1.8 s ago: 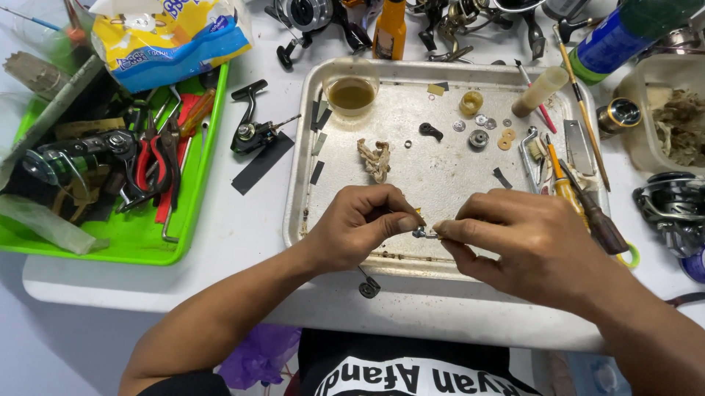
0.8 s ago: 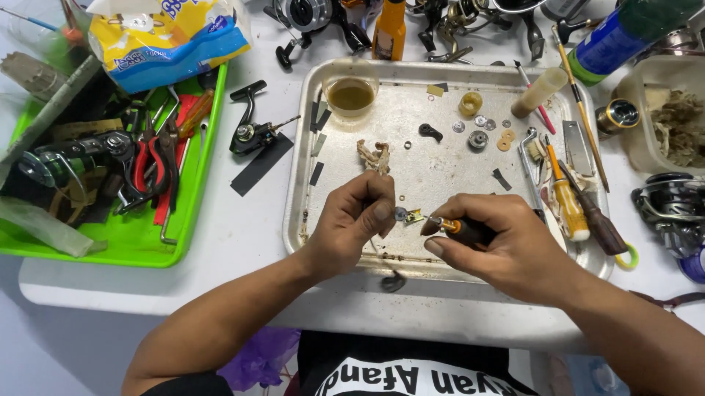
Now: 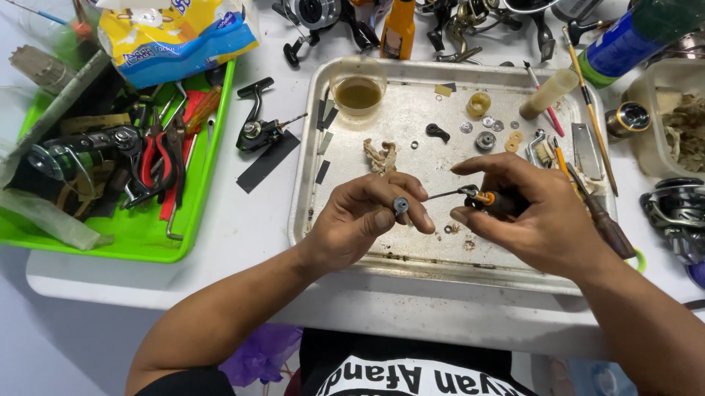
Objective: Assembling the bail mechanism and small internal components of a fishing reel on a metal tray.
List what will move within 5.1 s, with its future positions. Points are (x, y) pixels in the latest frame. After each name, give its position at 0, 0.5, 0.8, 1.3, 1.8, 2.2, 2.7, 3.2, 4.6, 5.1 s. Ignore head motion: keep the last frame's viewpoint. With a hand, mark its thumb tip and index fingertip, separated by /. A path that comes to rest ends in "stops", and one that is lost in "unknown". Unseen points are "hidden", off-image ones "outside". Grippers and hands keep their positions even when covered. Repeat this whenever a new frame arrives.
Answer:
curved metal bail wire with black end arm: (432, 197) (428, 193) (397, 180) (377, 185) (374, 190) (386, 196) (394, 200) (394, 200) (398, 197) (429, 219)
small black and orange screwdriver: (496, 201) (512, 194) (484, 253) (469, 248) (467, 257) (450, 251) (496, 251) (492, 246) (490, 249) (487, 249)
left hand: (388, 216)/(399, 214) (412, 240)/(437, 235) (424, 244)/(434, 235) (429, 251)/(434, 226) (424, 252)/(431, 230) (422, 257)/(432, 238) (420, 260)/(425, 247) (420, 256)/(426, 245) (416, 254)/(416, 248) (413, 259)/(421, 263)
right hand: (456, 219)/(457, 174) (476, 217)/(484, 163) (464, 262)/(463, 233) (461, 252)/(457, 230) (451, 260)/(452, 233) (452, 257)/(446, 236) (457, 254)/(444, 231) (452, 251)/(443, 231) (458, 242)/(443, 226) (453, 252)/(440, 239)

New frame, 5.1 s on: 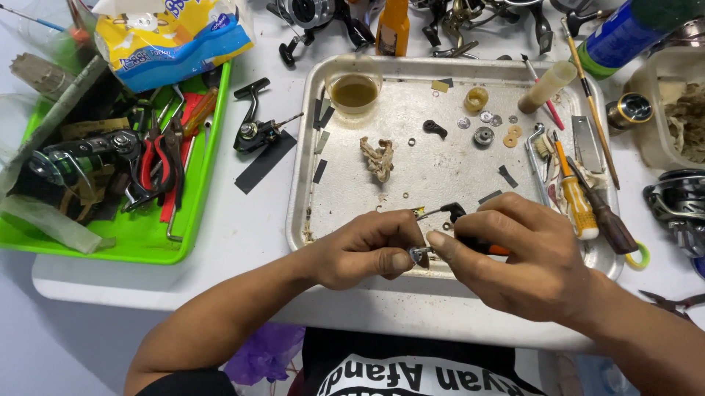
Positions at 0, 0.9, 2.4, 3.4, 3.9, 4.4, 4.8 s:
curved metal bail wire with black end arm: (423, 217) (384, 192) (404, 198) (398, 185) (396, 185) (383, 172) (342, 174)
small black and orange screwdriver: (480, 246) (487, 244) (477, 238) (479, 234) (476, 238) (482, 233) (435, 241)
left hand: (407, 257)/(416, 261) (412, 247)/(417, 235) (422, 250)/(434, 244) (417, 254)/(428, 243) (417, 258)/(426, 247) (412, 239)/(429, 227) (407, 235)/(412, 220)
right hand: (447, 250)/(434, 237) (449, 230)/(438, 220) (468, 245)/(447, 234) (465, 245)/(442, 230) (471, 247)/(437, 237) (459, 238)/(437, 226) (438, 249)/(426, 214)

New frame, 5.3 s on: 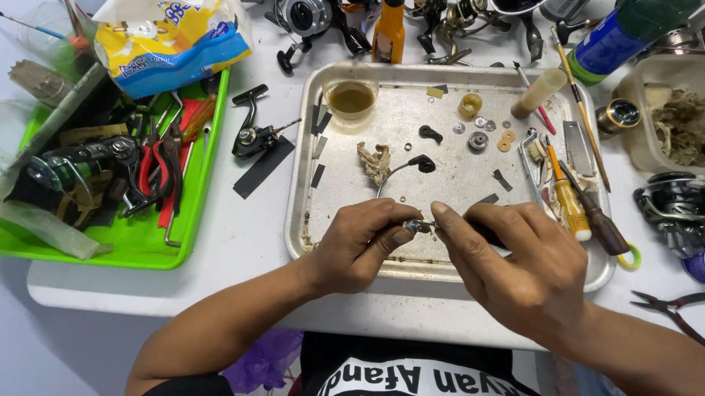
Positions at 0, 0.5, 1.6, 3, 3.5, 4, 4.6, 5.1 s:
curved metal bail wire with black end arm: (381, 187) (374, 188) (414, 197) (417, 204) (417, 205) (484, 347) (415, 273) (416, 272)
small black and orange screwdriver: (479, 232) (480, 234) (494, 211) (510, 188) (514, 193) (612, 287) (469, 172) (443, 175)
left hand: (409, 232)/(421, 220) (409, 235)/(420, 223) (393, 224)/(413, 231) unknown
right hand: (449, 226)/(436, 206) (442, 234)/(439, 210) (458, 221)/(470, 190) (471, 200)/(465, 184) (471, 207)/(465, 186) (579, 332)/(521, 265) (461, 186)/(463, 168) (446, 180)/(446, 172)

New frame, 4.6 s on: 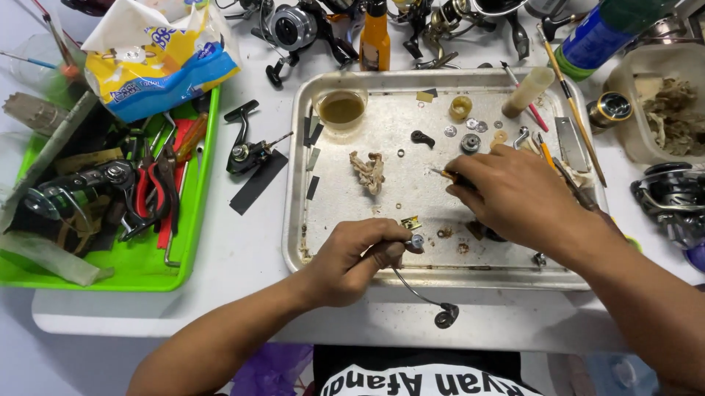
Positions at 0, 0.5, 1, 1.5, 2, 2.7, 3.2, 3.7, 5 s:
curved metal bail wire with black end arm: (408, 286) (409, 285) (376, 282) (380, 271) (369, 270) (358, 306) stops
small black and orange screwdriver: (458, 179) (433, 183) (445, 215) (453, 201) (445, 208) (433, 246) (455, 236) (458, 232) (462, 235)
left hand: (399, 248)/(415, 246) (396, 242)/(420, 245) (393, 237)/(399, 239) (403, 222)/(399, 230) (388, 228)/(389, 205) (393, 261)/(397, 250) (398, 263)/(398, 255) (401, 263)/(403, 256) (396, 251)/(403, 254)
right hand: (451, 193)/(452, 175) (436, 188)/(436, 180) (438, 226)/(429, 210) (423, 216)/(423, 202) (437, 215)/(431, 195) (430, 251)/(430, 238) (432, 245)/(429, 240) (432, 246)/(429, 239) (430, 241)/(431, 237)

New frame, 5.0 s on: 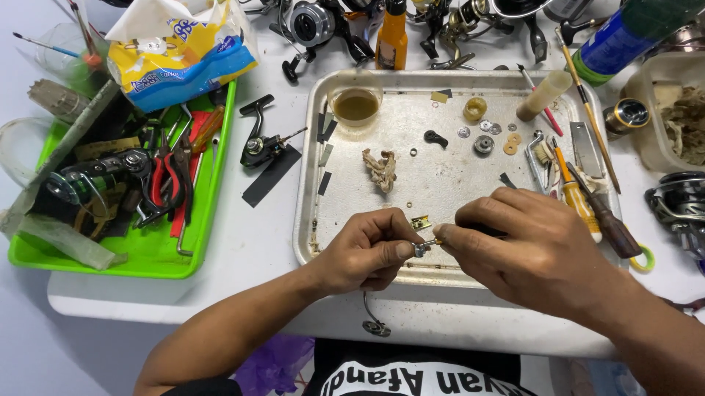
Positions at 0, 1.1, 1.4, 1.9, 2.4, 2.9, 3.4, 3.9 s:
curved metal bail wire with black end arm: (366, 300) (350, 297) (347, 300) (354, 286) (360, 292) (367, 299) (367, 297) (373, 281)
small black and orange screwdriver: (476, 233) (463, 237) (463, 238) (454, 241) (467, 240) (466, 240) (466, 235) (461, 234)
left hand: (408, 248)/(414, 250) (408, 247)/(415, 254) (410, 253)/(412, 262) (397, 241)/(412, 247) (409, 244)/(417, 245) (411, 248)/(417, 246) (408, 245)/(413, 243) (403, 248)/(405, 237)
right hand: (444, 238)/(444, 235) (442, 244)/(441, 237) (447, 254)/(436, 244) (451, 245)/(456, 232) (457, 248)/(451, 243) (446, 251)/(446, 245) (441, 246)/(439, 238) (441, 246)/(443, 236)

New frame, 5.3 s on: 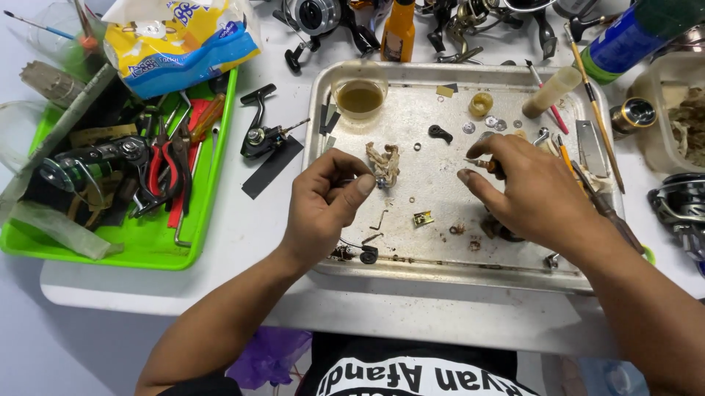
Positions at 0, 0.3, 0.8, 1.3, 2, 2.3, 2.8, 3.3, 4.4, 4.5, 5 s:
curved metal bail wire with black end arm: (346, 242) (338, 235) (349, 239) (368, 249) (338, 205) (355, 225) (380, 251) (393, 248) (377, 223) stops
small black and orange screwdriver: (492, 167) (418, 169) (461, 167) (454, 184) (420, 173) (438, 169) (449, 184) (456, 189) stops
crumpled stained tissue: (384, 162) (384, 162) (405, 159) (398, 173) (379, 168) (373, 176) stops
left hand: (370, 183)/(365, 182) (359, 163)/(361, 168) (374, 174)/(372, 177) (387, 186)/(386, 190) (336, 149)/(338, 159) (346, 172)/(346, 186) (373, 192)/(365, 212) (404, 209)/(397, 232) (414, 234)/(383, 233) (417, 237)/(385, 233) (414, 237)/(390, 231)
right hand: (462, 177)/(470, 161) (411, 184)/(407, 164) (417, 183)/(413, 168) (405, 194)/(401, 180) (406, 175)/(390, 146) (435, 178)/(430, 165) (445, 187)/(445, 171) (421, 220)/(420, 209) (432, 211)/(428, 224) (437, 206)/(431, 218) (447, 203)/(442, 199)

